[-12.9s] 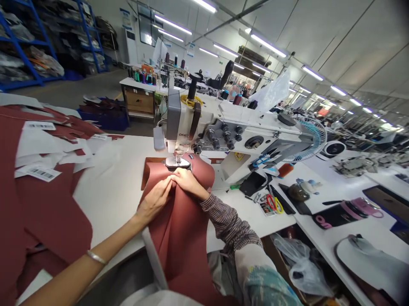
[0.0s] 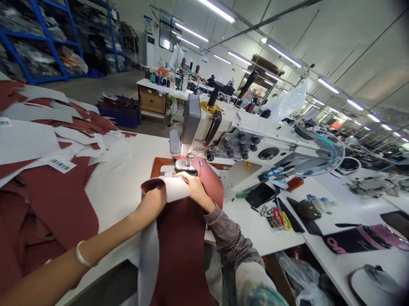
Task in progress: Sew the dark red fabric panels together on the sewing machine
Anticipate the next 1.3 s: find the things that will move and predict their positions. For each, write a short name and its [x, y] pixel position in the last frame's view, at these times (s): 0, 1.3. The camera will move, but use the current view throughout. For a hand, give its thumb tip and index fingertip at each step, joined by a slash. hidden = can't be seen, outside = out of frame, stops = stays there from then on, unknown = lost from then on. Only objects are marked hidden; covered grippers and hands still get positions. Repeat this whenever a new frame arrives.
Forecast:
large dark red and grey panel: [177, 236] [196, 224]
right hand: [181, 181]/[174, 178] [192, 165]/[196, 168]

